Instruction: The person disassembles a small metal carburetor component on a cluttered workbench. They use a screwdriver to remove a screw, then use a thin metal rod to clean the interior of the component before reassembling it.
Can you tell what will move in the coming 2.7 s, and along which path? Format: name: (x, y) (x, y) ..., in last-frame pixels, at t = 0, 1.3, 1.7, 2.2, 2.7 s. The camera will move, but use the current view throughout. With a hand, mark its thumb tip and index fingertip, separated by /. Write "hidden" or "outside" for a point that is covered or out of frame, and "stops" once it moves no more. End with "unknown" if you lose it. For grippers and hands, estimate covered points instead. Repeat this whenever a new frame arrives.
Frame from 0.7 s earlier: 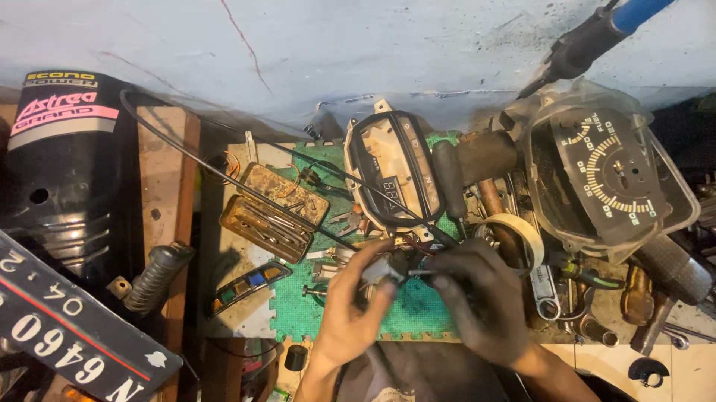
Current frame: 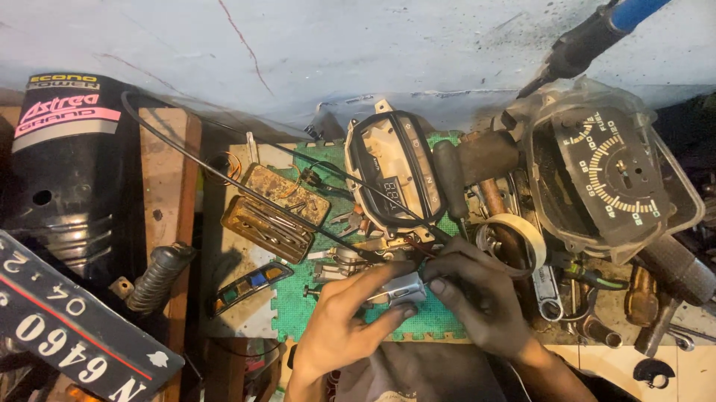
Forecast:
small gray metal carburetor component: (402, 289) (380, 256) (392, 262) (388, 268) (391, 263)
left hand: (401, 315)/(396, 267) (388, 274)/(361, 226) (396, 280)/(375, 245) (393, 286)/(366, 250) (376, 280)/(368, 253)
right hand: (433, 285)/(428, 275) (436, 282)/(422, 260) (430, 290)/(425, 268) (433, 302)/(418, 274) (426, 280)/(421, 270)

